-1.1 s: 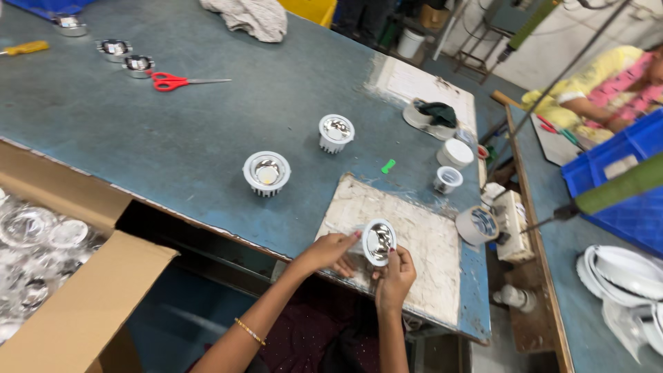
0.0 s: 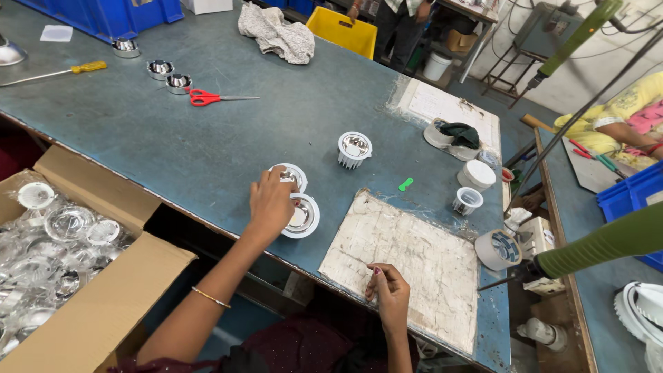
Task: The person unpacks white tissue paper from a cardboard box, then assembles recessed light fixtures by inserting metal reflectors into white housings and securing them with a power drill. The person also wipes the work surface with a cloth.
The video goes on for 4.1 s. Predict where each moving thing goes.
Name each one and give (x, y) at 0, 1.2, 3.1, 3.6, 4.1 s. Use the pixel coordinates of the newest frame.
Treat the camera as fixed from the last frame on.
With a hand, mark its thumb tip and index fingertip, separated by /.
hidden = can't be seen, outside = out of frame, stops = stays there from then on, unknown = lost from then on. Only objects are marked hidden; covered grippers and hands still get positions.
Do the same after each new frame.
white light fixture with reflector: (298, 216) (333, 179) (176, 135) (116, 79) (113, 84)
white light fixture with reflector: (288, 180) (307, 153) (140, 114) (70, 82) (52, 78)
white light fixture with reflector: (353, 149) (353, 149) (187, 107) (102, 53) (101, 56)
left hand: (295, 199)/(297, 191) (331, 160)/(333, 158) (171, 114)/(183, 95) (105, 58)/(92, 44) (117, 74)/(86, 48)

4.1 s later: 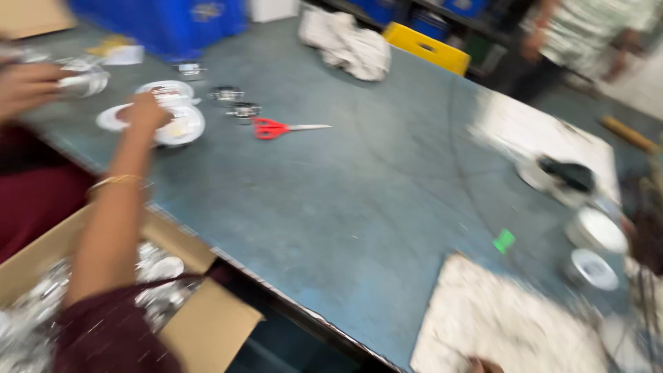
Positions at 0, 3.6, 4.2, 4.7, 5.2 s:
small green plastic tool: (503, 241) (503, 241) (503, 241) (503, 241) (513, 251)
left hand: (183, 115)/(152, 85) outside outside (530, 262)/(504, 234) (527, 249)/(518, 240)

